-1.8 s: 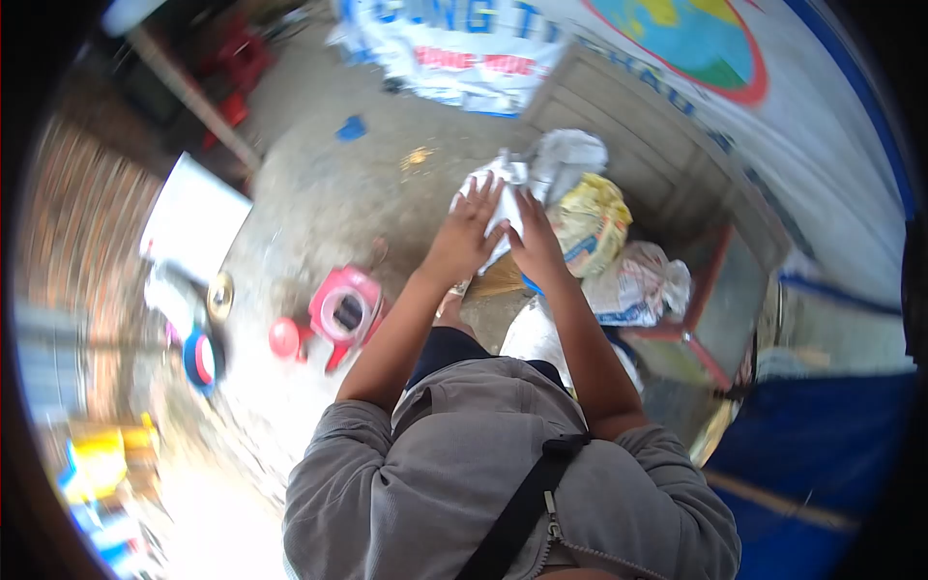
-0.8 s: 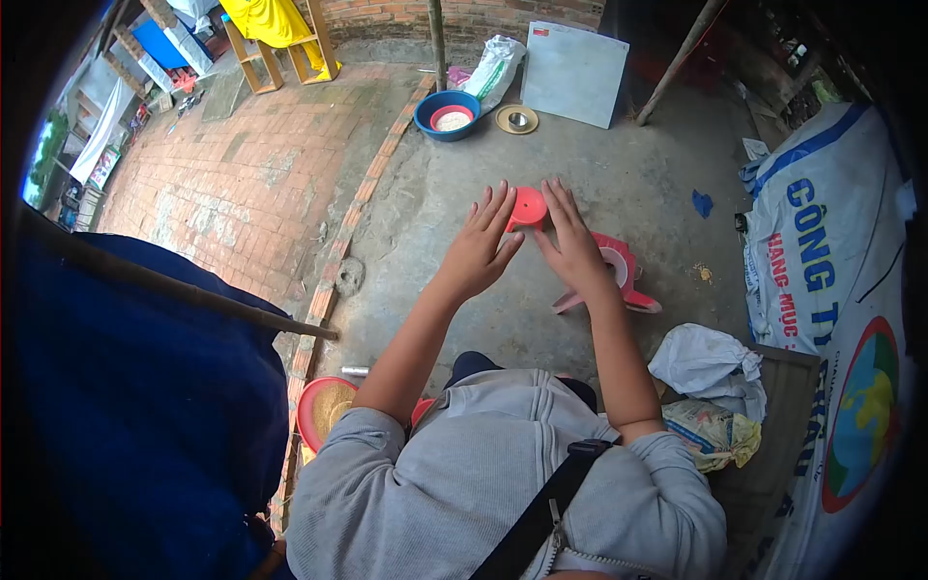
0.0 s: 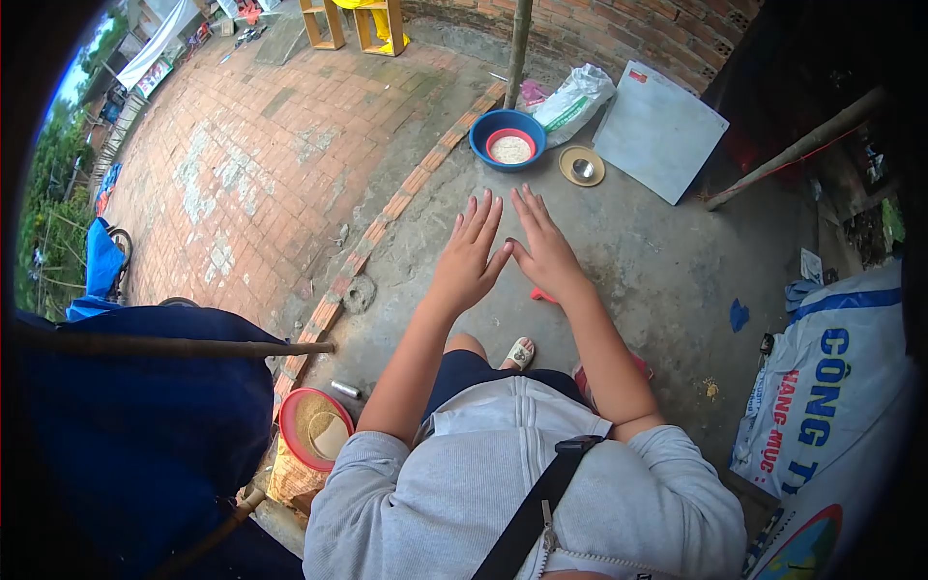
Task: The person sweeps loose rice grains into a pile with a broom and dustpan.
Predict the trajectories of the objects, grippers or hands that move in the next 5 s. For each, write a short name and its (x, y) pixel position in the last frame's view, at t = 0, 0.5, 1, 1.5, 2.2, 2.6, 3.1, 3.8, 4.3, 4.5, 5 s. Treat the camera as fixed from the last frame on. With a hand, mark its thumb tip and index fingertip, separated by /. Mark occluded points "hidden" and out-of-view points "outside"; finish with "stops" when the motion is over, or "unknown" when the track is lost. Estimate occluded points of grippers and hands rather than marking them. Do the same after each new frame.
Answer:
left hand: (511, 246)/(501, 200) (547, 119)/(542, 90) unknown
right hand: (512, 243)/(518, 192) (589, 136)/(598, 103) (634, 124)/(650, 105) (639, 110)/(656, 91) (626, 86)/(641, 62) (655, 103)/(667, 79) (724, 132)/(736, 116) (670, 87)/(685, 75) (624, 58)/(635, 42) (623, 53)/(629, 35) (652, 47)/(657, 36)

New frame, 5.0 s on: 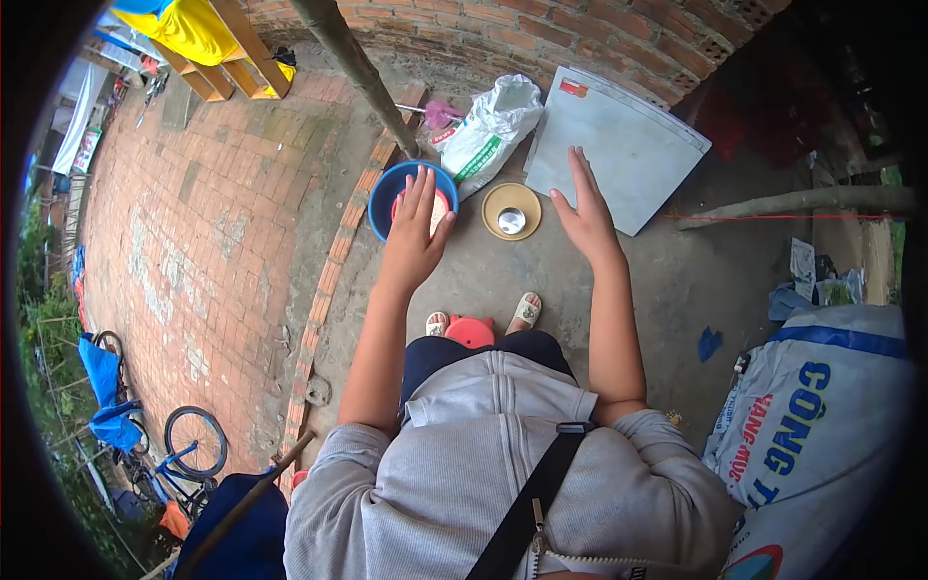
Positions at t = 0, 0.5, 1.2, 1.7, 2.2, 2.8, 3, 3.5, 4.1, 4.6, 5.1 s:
straw broom with red ties: hidden hidden hidden hidden hidden (734, 116) (688, 133) (669, 138) stops
right hand: (556, 193)/(574, 150) (536, 196)/(546, 154) (610, 286)/(648, 261) (680, 271)/(707, 243) (755, 257)/(779, 238) (795, 167)/(802, 153) (792, 176)/(797, 165) (800, 196)/(795, 186) (834, 246)/(823, 239) (839, 215)/(845, 197) (830, 146)/(832, 127)

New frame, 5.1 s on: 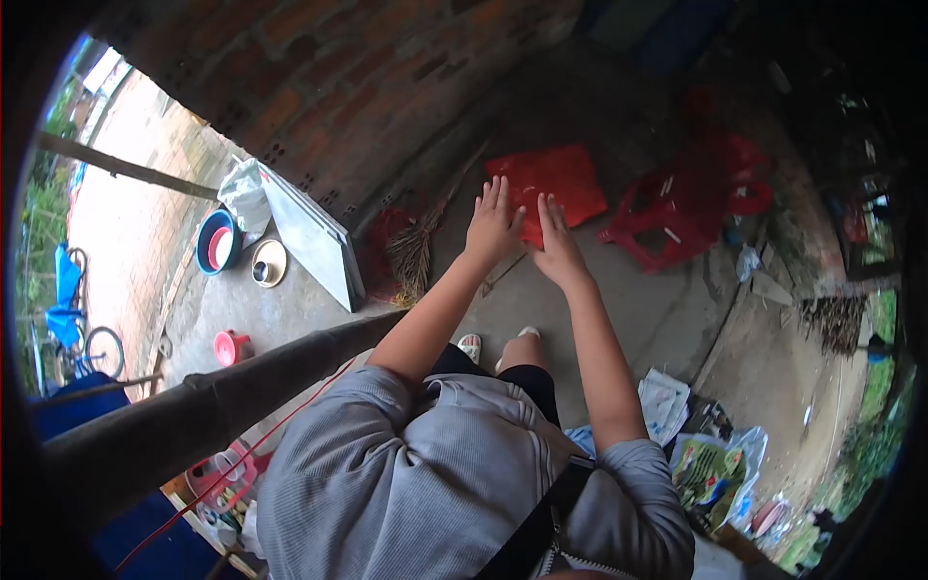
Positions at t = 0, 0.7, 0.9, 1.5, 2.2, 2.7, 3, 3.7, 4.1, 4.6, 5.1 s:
straw broom with red ties: (438, 212) (438, 212) (438, 212) (438, 212) (452, 201) (436, 171) (435, 138) (523, 410) (464, 520) (343, 510) (258, 490)
left hand: (522, 211)/(501, 178) (404, 169)/(368, 159) (371, 163)/(336, 158) (399, 169)/(371, 171) (444, 203)/(434, 201) (431, 179)/(414, 172) (463, 187)/(429, 183) (566, 394)/(518, 460) (481, 575)/outside (362, 566)/(331, 565) (244, 545)/(241, 526)
right hand: (527, 241)/(546, 192) (445, 139)/(433, 107) (409, 127)/(390, 101) (423, 143)/(410, 129) (460, 160)/(459, 150) (451, 103)/(457, 108) (413, 70)/(414, 75) (561, 432)/(548, 439) (509, 523)/(486, 535) (368, 521)/(357, 527) (265, 489)/(258, 489)

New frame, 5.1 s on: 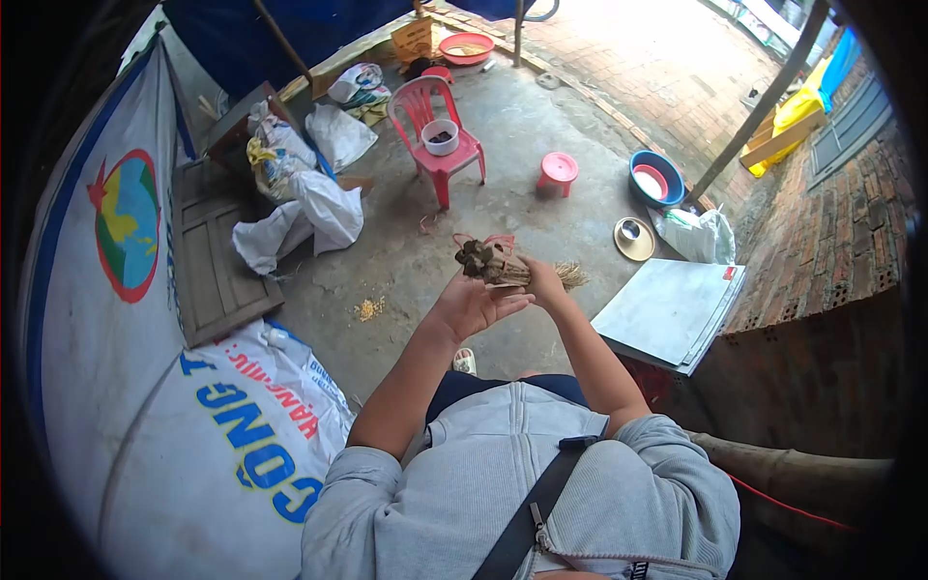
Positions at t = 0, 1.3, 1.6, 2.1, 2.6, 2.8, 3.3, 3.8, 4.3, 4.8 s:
straw broom with red ties: (522, 271) (651, 116) (651, 102) (633, 77) (625, 109) (605, 120) (572, 112) (564, 110) (557, 140) (551, 125)
left hand: (488, 256)/(520, 266) (645, 85)/(652, 105) (647, 75)/(653, 94) (622, 79)/(626, 84) (614, 95)/(613, 102) (597, 124)/(597, 125) (557, 106)/(561, 113) (548, 95)/(551, 101) (542, 128)/(542, 134) (542, 122)/(542, 126)
right hand: (519, 278)/(516, 264) (647, 134)/(645, 125) (645, 121)/(644, 113) (633, 79)/(627, 77) (605, 106)/(596, 106) (591, 123)/(586, 126) (555, 112)/(556, 121) (550, 113)/(552, 120) (545, 139)/(546, 144) (539, 128)/(536, 129)

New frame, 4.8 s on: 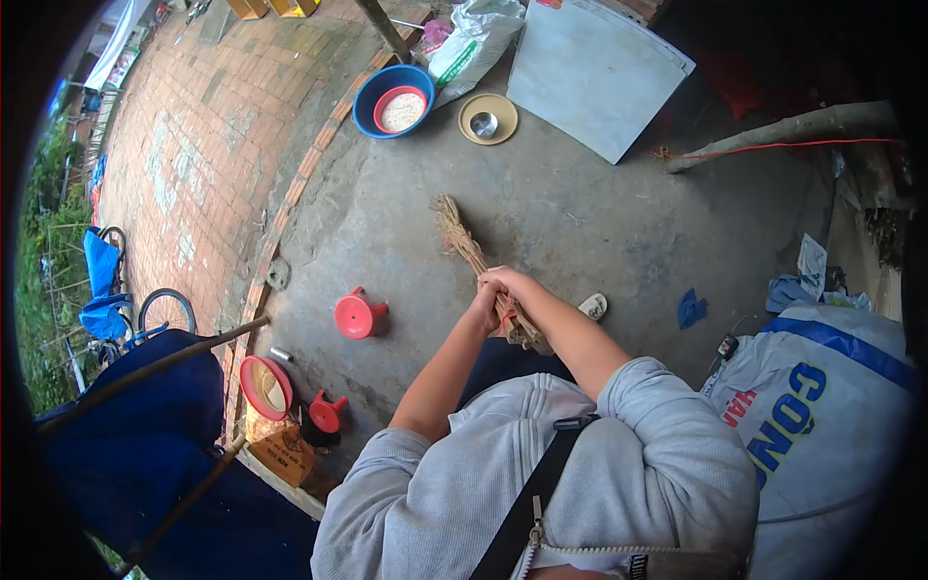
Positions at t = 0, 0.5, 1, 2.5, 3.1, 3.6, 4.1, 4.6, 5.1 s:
straw broom with red ties: (484, 268) (663, 292) (706, 306) (796, 318) (800, 260) (790, 295) (787, 247) (791, 277) (790, 252)
blue rag: (692, 309) (692, 309) (761, 316) (794, 269) stops
left hand: (506, 287)/(507, 284) (646, 325)/(644, 332) (701, 322)/(697, 330) (800, 322)/(796, 327) (807, 281)/(806, 285) (793, 299)/(791, 303) (795, 269)/(792, 265) (792, 287)/(790, 287) (800, 268)/(799, 269)
right hand: (478, 283)/(478, 287) (641, 293)/(639, 296) (688, 304)/(681, 307) (786, 312)/(782, 313) (791, 263)/(782, 263) (780, 288)/(776, 290) (778, 249)/(771, 246) (782, 273)/(780, 273) (777, 253)/(770, 252)

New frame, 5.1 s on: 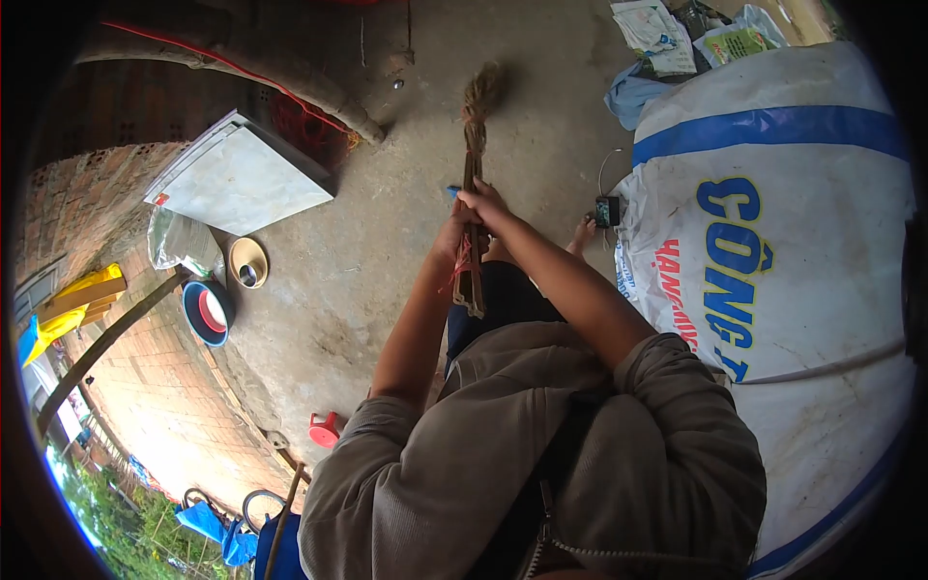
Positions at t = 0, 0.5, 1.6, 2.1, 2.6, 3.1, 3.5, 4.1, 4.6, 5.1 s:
straw broom with red ties: (473, 177) (543, 191) (539, 187) (491, 190) (558, 219) (448, 206) (553, 194) (474, 230) (502, 247) (315, 390)
left hand: (478, 214)/(480, 214) (539, 212)/(544, 211) (535, 210)/(538, 206) (492, 228)/(495, 235) (555, 239)/(558, 245) (474, 247)/(478, 254) (553, 216)/(556, 222) (492, 229)/(503, 229) (487, 264)/(491, 271) (332, 389)/(326, 382)
right hand: (462, 192)/(470, 180) (525, 194)/(527, 194) (525, 194)/(524, 193) (477, 216)/(479, 216) (546, 223)/(546, 222) (444, 229)/(452, 211) (545, 202)/(532, 205) (509, 229)/(503, 242) (476, 258)/(471, 278) (326, 388)/(336, 388)

